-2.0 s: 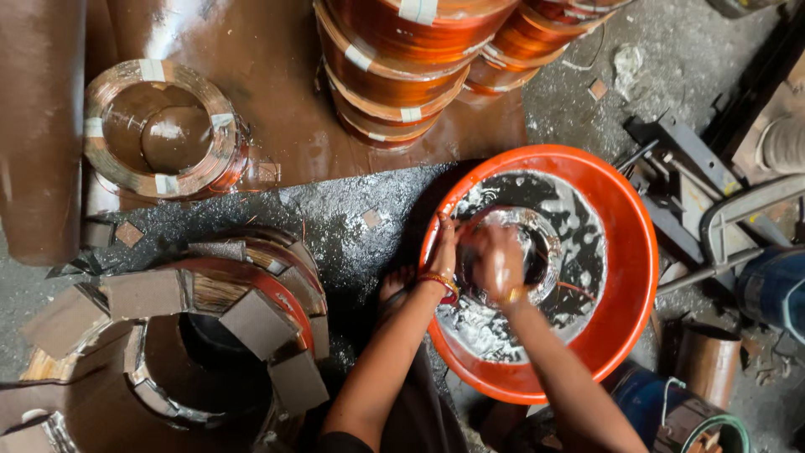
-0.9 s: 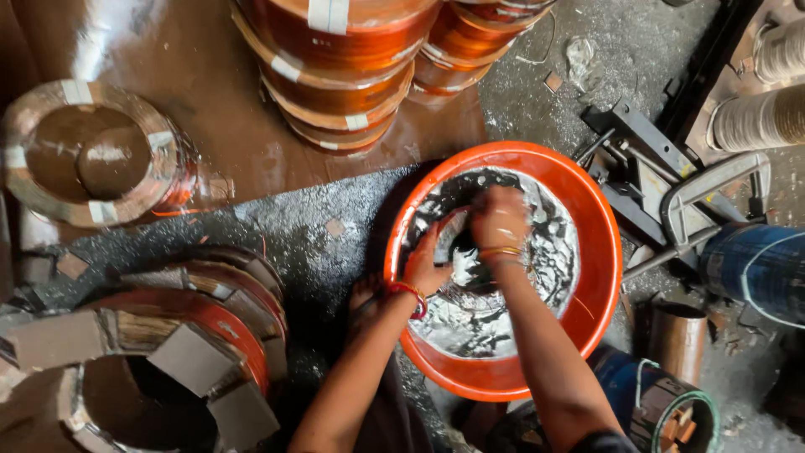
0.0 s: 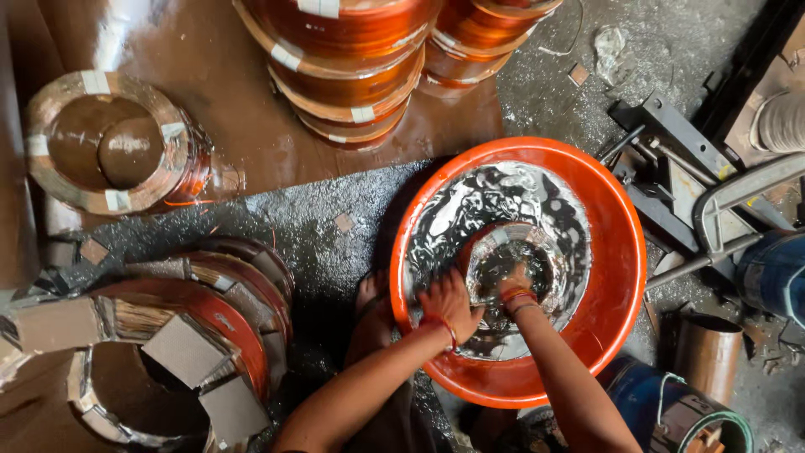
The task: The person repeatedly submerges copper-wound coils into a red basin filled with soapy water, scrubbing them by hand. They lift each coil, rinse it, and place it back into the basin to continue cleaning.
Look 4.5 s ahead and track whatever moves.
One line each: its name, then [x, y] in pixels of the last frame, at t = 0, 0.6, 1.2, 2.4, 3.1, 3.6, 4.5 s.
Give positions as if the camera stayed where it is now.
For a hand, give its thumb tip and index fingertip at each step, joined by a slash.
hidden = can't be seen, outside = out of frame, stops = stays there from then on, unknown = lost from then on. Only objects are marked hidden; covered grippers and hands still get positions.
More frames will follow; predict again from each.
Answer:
copper-wound coil: [509, 271] [514, 263] [513, 262] [507, 259] [527, 250] stops
dark scrubbing cloth: [503, 260] [477, 247] [490, 245] [508, 252] [518, 240] [512, 277] [494, 273]
left hand: [480, 308]/[450, 267] [485, 301]/[454, 250] [483, 300]/[451, 246] [491, 300]/[448, 252] [491, 302]/[490, 266] [461, 290]/[473, 249] [453, 299]/[474, 256]
right hand: [492, 264]/[497, 244] [480, 260]/[469, 231] [485, 262]/[482, 244] [516, 255]/[518, 231] [502, 252]/[515, 230] [507, 288]/[510, 267] [501, 268]/[493, 250]

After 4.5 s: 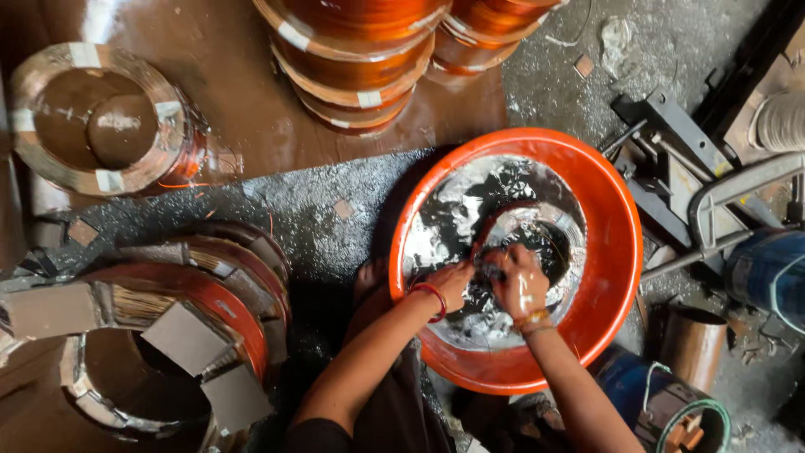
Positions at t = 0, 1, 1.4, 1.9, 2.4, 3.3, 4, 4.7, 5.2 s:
dark scrubbing cloth: [496, 268] [542, 247] [586, 249] [645, 251] [527, 252] [483, 238] [483, 257] [501, 197] [506, 198]
left hand: [452, 293]/[475, 251] [471, 257]/[468, 244] [509, 284]/[464, 235] [502, 222]/[522, 197] [460, 300]/[445, 302] [471, 293]/[470, 240] [451, 282]/[469, 247] [442, 286]/[468, 245] [445, 288]/[471, 251]
right hand: [503, 263]/[496, 245] [540, 261]/[543, 241] [595, 244]/[609, 233] [667, 241]/[693, 230] [530, 264]/[532, 240] [480, 239]/[494, 229] [476, 259]/[482, 248] [494, 206]/[504, 207] [489, 203]/[506, 204]

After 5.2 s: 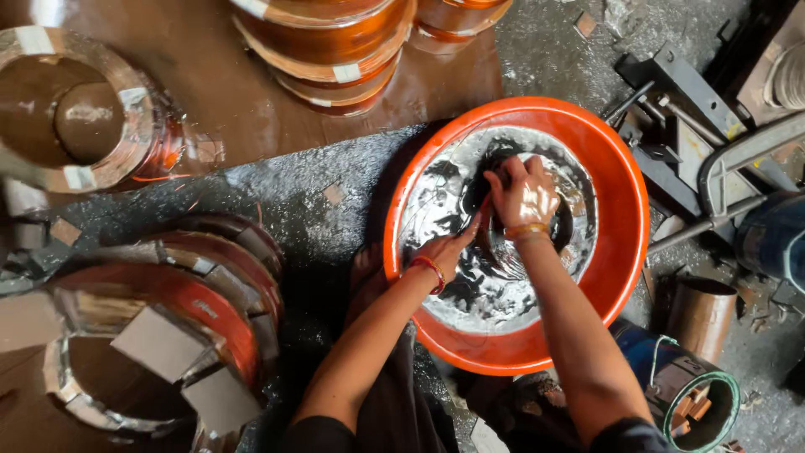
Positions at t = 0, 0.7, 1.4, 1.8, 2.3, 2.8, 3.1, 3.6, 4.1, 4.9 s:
dark scrubbing cloth: [503, 170] [479, 234] [499, 237] [511, 239] [483, 228] [490, 249] [502, 184] [502, 191] [510, 181] [511, 165]
left hand: [444, 266]/[469, 227] [444, 264]/[459, 238] [441, 268]/[471, 212] [446, 264]/[470, 218] [444, 262]/[460, 231] [446, 263]/[462, 232] [443, 267]/[465, 222] [444, 270]/[464, 231] [440, 266]/[463, 223] [453, 281]/[462, 230]
right hand: [485, 176]/[503, 177] [462, 248]/[473, 240] [501, 219]/[519, 191] [501, 253]/[514, 231] [476, 232]/[484, 215] [487, 264]/[485, 244] [495, 202]/[503, 185] [500, 209]/[499, 193] [495, 193]/[502, 182] [509, 169]/[522, 166]

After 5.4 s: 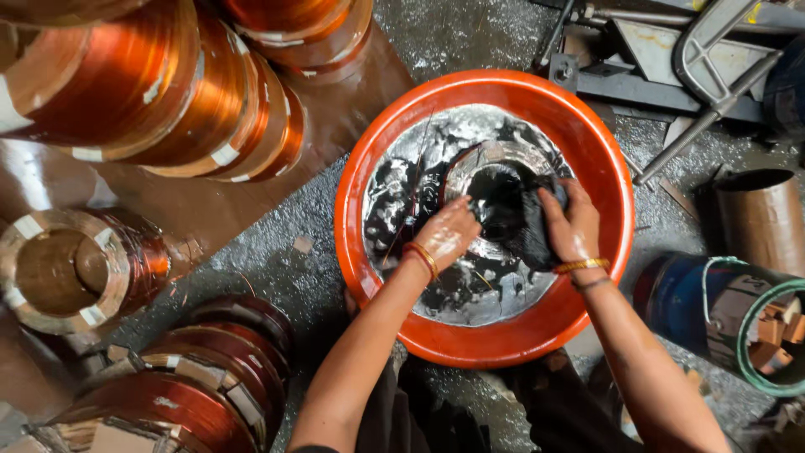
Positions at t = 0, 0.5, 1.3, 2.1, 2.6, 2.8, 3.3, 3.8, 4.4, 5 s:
copper-wound coil: [498, 200] [464, 229] [448, 242] [447, 243] [455, 244] [458, 245] [457, 245] [455, 245] [452, 242] [448, 224]
dark scrubbing cloth: [541, 223] [585, 210] [525, 189] [493, 208] [474, 190] [466, 189] [456, 178] [434, 186] [500, 211] [465, 182]
left hand: [466, 234]/[466, 229] [471, 299]/[458, 264] [442, 289]/[441, 279] [448, 286]/[448, 282] [456, 287]/[458, 281] [455, 290]/[457, 284] [456, 287]/[457, 282] [455, 286]/[456, 280] [453, 289]/[451, 283] [453, 275]/[446, 267]
right hand: [541, 192]/[556, 184] [597, 180]/[610, 174] [523, 202]/[522, 182] [492, 218]/[496, 192] [480, 203]/[477, 195] [476, 198]/[473, 188] [464, 190]/[464, 173] [444, 193]/[444, 177] [480, 224]/[496, 196] [458, 201]/[470, 175]

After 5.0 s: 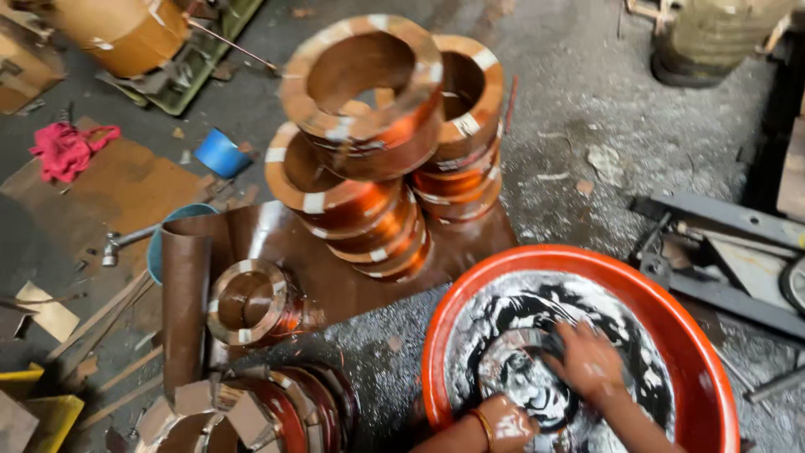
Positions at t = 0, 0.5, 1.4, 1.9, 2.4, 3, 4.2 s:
copper-wound coil: [530, 381] [539, 351] [553, 379] [528, 369] [534, 361] [548, 354] [566, 347]
dark scrubbing cloth: [553, 344] [571, 347] [610, 353] [513, 316] [493, 333] [528, 310] [533, 342]
left hand: [525, 439]/[519, 427] [563, 402]/[561, 388] [502, 320]/[510, 323] [468, 333]/[481, 318] [496, 332]/[472, 314] [506, 368]/[494, 329] [524, 369]/[517, 337]
right hand: [544, 359]/[560, 339] [585, 319]/[615, 305] [611, 369]/[607, 338] [509, 339]/[512, 299] [492, 355]/[483, 336] [519, 330]/[515, 305] [525, 350]/[510, 320]

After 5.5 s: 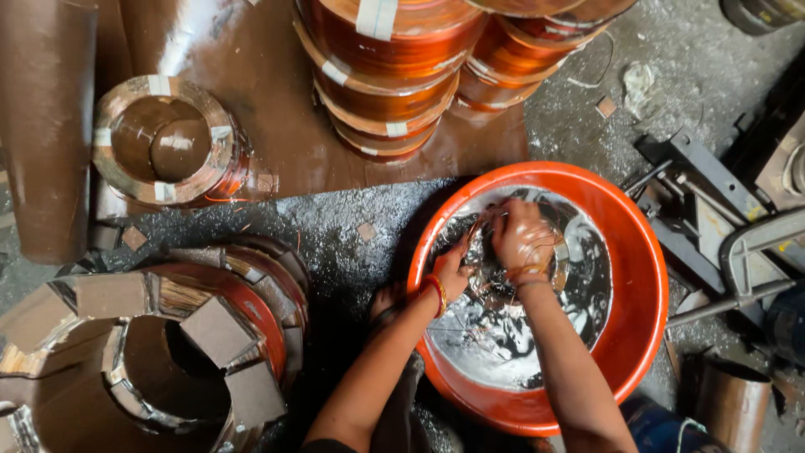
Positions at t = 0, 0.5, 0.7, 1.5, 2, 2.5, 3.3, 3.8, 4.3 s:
dark scrubbing cloth: [503, 215] [499, 229] [501, 224] [517, 201] [522, 242] [497, 254] [486, 259] [486, 271] [486, 286]
left hand: [469, 266]/[467, 228] [472, 266]/[470, 230] [470, 267]/[470, 229] [471, 266]/[471, 230] [476, 267]/[472, 231] [505, 282]/[493, 240] [453, 264]/[458, 243] [449, 274]/[455, 249] [454, 273]/[459, 248]
right hand: [495, 218]/[503, 213] [498, 215]/[508, 209] [493, 219]/[502, 216] [503, 208]/[515, 206] [518, 232]/[529, 229] [485, 265]/[500, 230] [479, 270]/[483, 257] [481, 283]/[482, 265] [486, 295]/[481, 281]

